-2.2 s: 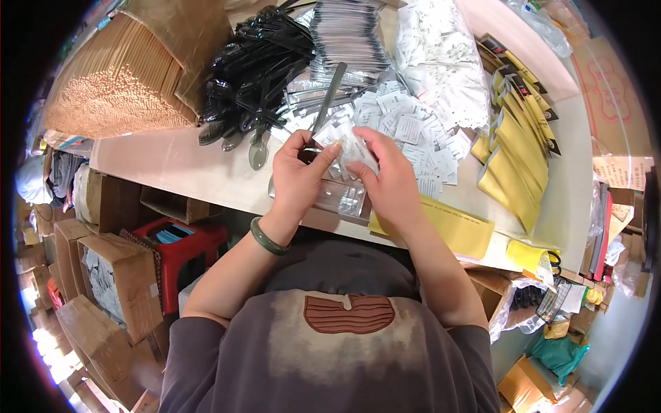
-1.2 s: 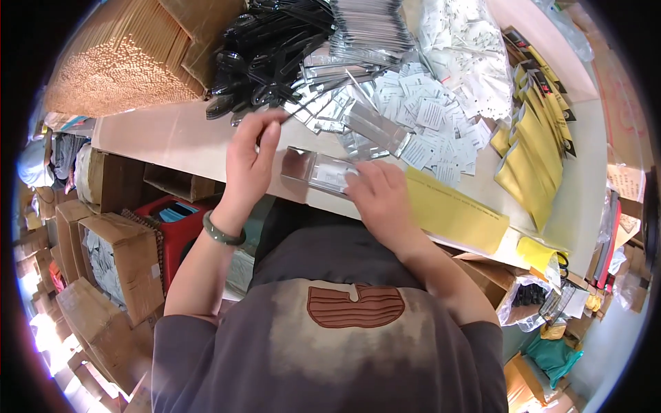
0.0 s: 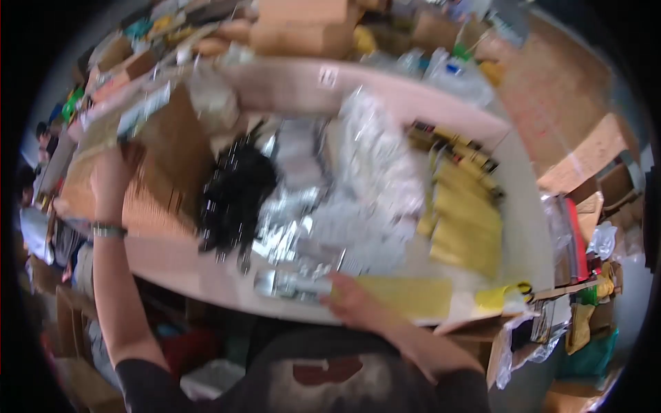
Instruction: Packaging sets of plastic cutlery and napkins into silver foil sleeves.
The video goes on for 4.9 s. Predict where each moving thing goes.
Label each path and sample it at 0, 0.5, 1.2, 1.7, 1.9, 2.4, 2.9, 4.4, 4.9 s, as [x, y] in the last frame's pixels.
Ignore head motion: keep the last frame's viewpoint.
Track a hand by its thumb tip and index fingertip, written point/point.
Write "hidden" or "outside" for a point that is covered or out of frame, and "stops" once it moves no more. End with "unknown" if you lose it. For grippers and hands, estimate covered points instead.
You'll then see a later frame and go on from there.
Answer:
shiny metal guide tray: [293, 286] [293, 286] [293, 286] [389, 314] [328, 285] [304, 292] [303, 303] [289, 289] [289, 289]
yellow paper sleeve: [403, 296] [401, 297] [395, 296] [359, 289] hidden hidden hidden hidden hidden
yellow paper sleeve: hidden hidden hidden hidden [409, 298] [399, 296] [395, 295] [388, 294] [388, 294]
black plastic spoon: hidden hidden hidden hidden hidden hidden hidden [254, 251] [288, 292]
bunch of white and foil sachets: hidden hidden hidden hidden hidden hidden hidden [291, 295] [305, 287]
left hand: [135, 144]/[123, 154] [229, 286]/[231, 284] [314, 288]/[310, 271] [337, 336]/[349, 310] [304, 321]/[303, 297] [281, 319]/[274, 285] [278, 319]/[278, 285] [256, 256]/[255, 248] [189, 210]/[186, 208]
right hand: [332, 306]/[321, 291] [340, 307]/[326, 296] [332, 305]/[326, 287] [359, 320]/[358, 293] [344, 306]/[358, 301] [341, 296]/[349, 296] [334, 294]/[343, 293] [302, 292]/[297, 279] [324, 311]/[313, 296]

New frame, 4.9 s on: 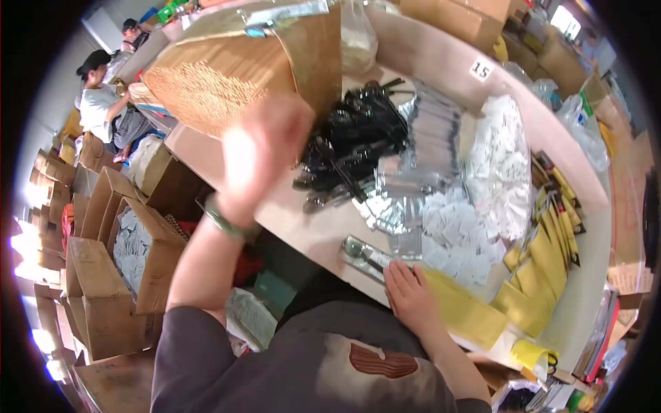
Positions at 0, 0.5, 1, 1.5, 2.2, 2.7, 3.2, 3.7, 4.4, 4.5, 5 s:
shiny metal guide tray: [370, 261] [370, 261] [370, 261] [370, 261] [437, 315] [376, 275] [372, 263] stops
yellow paper sleeve: [463, 308] [463, 308] [466, 304] [464, 304] [437, 283] hidden hidden hidden hidden hidden hidden
yellow paper sleeve: hidden hidden hidden hidden hidden [465, 291] [441, 291] stops
black plastic spoon: hidden hidden hidden hidden hidden hidden hidden hidden [350, 189] [340, 182] [323, 182]
wooden chopstick: hidden hidden [358, 201] [358, 201] [358, 201] [358, 201] [358, 163] [371, 189] [383, 210] [359, 189] [327, 162]
bunch of white and foil sachets: hidden hidden hidden hidden hidden hidden [492, 226] [467, 231] [428, 175] [423, 131] [411, 141]
left hand: [305, 132]/[303, 128] [215, 47]/[213, 37] [307, 228]/[310, 227] [401, 286]/[401, 252] [386, 313]/[396, 295] [351, 281]/[367, 249] [337, 214]/[343, 205] [347, 208]/[351, 199] [342, 210]/[343, 205] [337, 207]/[340, 207] [325, 194]/[328, 189]
right hand: [389, 290]/[387, 272] [392, 294]/[389, 269] [407, 294]/[397, 278] [398, 290]/[407, 270] [420, 297]/[430, 286] [411, 271]/[415, 275] [487, 237]/[494, 230] [467, 246]/[468, 241] [440, 176]/[445, 174] [431, 131]/[436, 130] [421, 173]/[422, 168]

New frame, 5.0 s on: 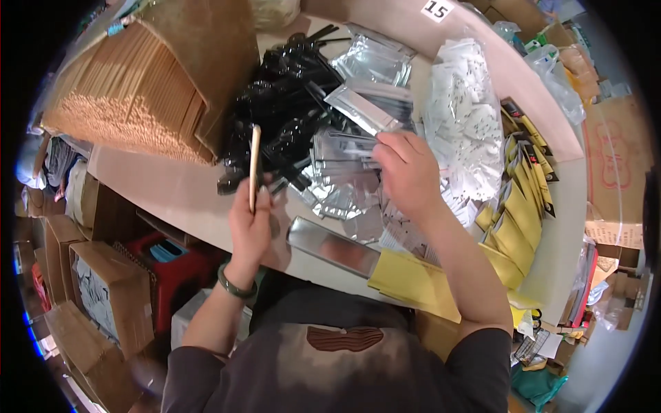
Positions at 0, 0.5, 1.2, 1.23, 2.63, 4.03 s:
black plastic spoon: [260, 176] [281, 158] [283, 199] [284, 199] hidden [335, 245]
wooden chopstick: [254, 168] [302, 189] [285, 209] [285, 208] [376, 267] [309, 285]
bunch of white and foil sachets: [362, 110] [349, 123] [364, 186] [365, 184] hidden [345, 243]
left hand: [265, 190]/[268, 181] [278, 187]/[274, 185] [267, 217]/[270, 218] [271, 217]/[274, 219] [325, 245]/[324, 232] [270, 295]/[277, 288]
right hand: [378, 148]/[378, 143] [365, 162]/[366, 158] [376, 204]/[378, 203] [372, 208]/[374, 206] [366, 276]/[360, 259] [348, 283]/[345, 251]

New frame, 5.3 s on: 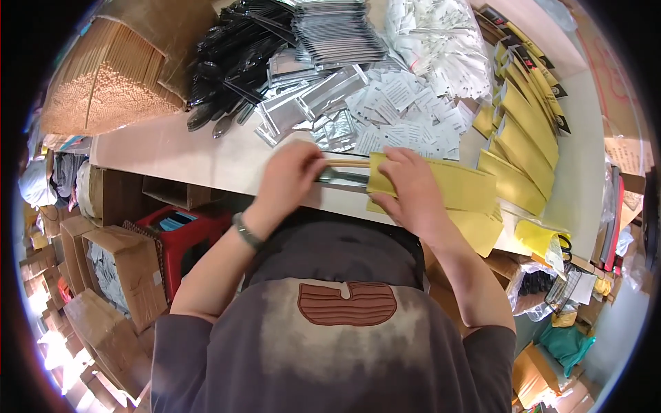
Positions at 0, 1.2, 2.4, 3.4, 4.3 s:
shiny metal guide tray: [339, 176] [415, 202] [317, 177] stops
yellow paper sleeve: [439, 184] [392, 183] hidden hidden hidden
bunch of white and foil sachets: hidden hidden hidden [380, 101] [327, 108]
left hand: [325, 164]/[320, 158] [348, 234]/[348, 215] [373, 126]/[392, 88] [292, 125]/[305, 111] [241, 81]/[234, 83]
right hand: [377, 200]/[381, 164] [382, 201]/[393, 184] [420, 74]/[434, 50] [404, 106]/[405, 106] [343, 126]/[341, 114]

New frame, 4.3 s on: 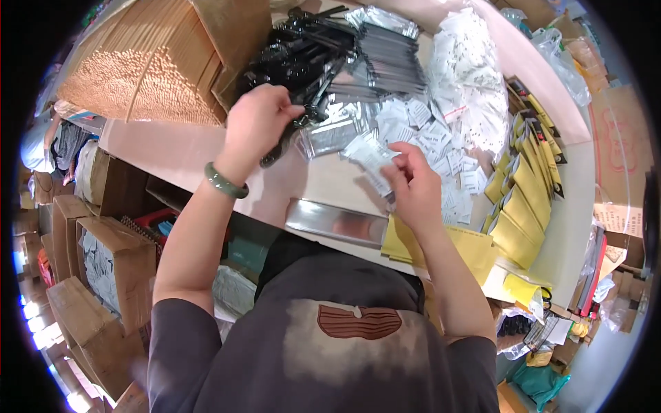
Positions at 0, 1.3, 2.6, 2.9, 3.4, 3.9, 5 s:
shiny metal guide tray: [337, 223] [337, 223] [337, 223] [337, 223] [337, 223] [430, 254] [339, 220]
yellow paper sleeve: [449, 251] [449, 251] [453, 253] [453, 251] [458, 252] [418, 230] hidden
black plastic spoon: [286, 136] [350, 219] [350, 219] [350, 219] hidden hidden hidden
pair of wooden chopsticks: hidden hidden [331, 225] [357, 214] hidden hidden hidden
bunch of white and foil sachets: [372, 157] [363, 216] [363, 216] [363, 216] hidden hidden hidden
left hand: [292, 107]/[284, 106] [198, 35]/[187, 17] [255, 205]/[264, 200] [334, 205]/[330, 193] [376, 234]/[376, 183] [382, 268]/[404, 240] [309, 178]/[313, 161]
right hand: [383, 176]/[383, 165] [223, 66]/[240, 45] [389, 260]/[377, 238] [379, 252]/[370, 234] [393, 238]/[398, 218] [418, 247]/[426, 233] [451, 138]/[462, 147]

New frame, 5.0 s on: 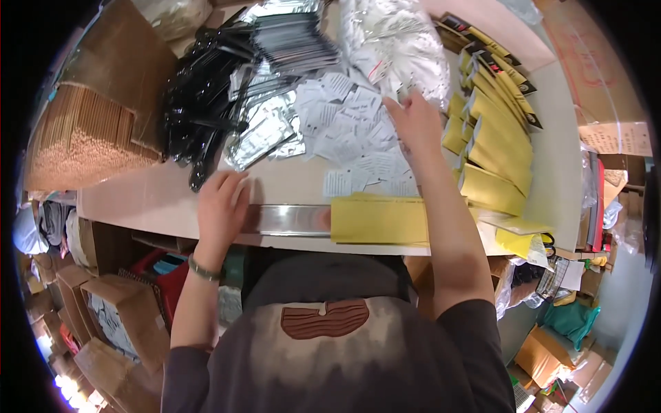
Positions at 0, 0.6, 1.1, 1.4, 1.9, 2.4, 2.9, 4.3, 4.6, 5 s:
shiny metal guide tray: [289, 220] [289, 220] [289, 220] [289, 220] [289, 220] [289, 220] [289, 220] [307, 203] [310, 199] [297, 197]
yellow paper sleeve: [387, 220] [387, 220] [387, 220] [387, 220] [387, 220] [387, 220] [387, 220] [409, 232] [413, 231] [415, 237]
black plastic spoon: hidden hidden [204, 121] [215, 164] [239, 192] [275, 230] [275, 230] [316, 205] [320, 202] hidden
pair of wooden chopsticks: hidden hidden hidden hidden hidden hidden [245, 191] [318, 194] [308, 185] hidden
bunch of white and foil sachets: hidden hidden [250, 152] [261, 156] [280, 227] [290, 234] [290, 234] [323, 220] [323, 216] hidden
left hand: [250, 190]/[248, 174] [257, 156]/[245, 134] [228, 151]/[219, 137] [220, 193]/[219, 181] [262, 213]/[262, 209] [82, 80]/[71, 94] [198, 224]/[206, 214] [312, 197]/[293, 188] [304, 183]/[275, 172] [346, 198]/[342, 182]
right hand: [388, 102]/[405, 107] [359, 163]/[354, 156] [287, 146]/[278, 140] [299, 165]/[298, 154] [325, 236]/[313, 219] [319, 235]/[300, 220] [335, 242]/[315, 226] [337, 233]/[339, 206] [350, 234]/[358, 216] [356, 230]/[354, 216]

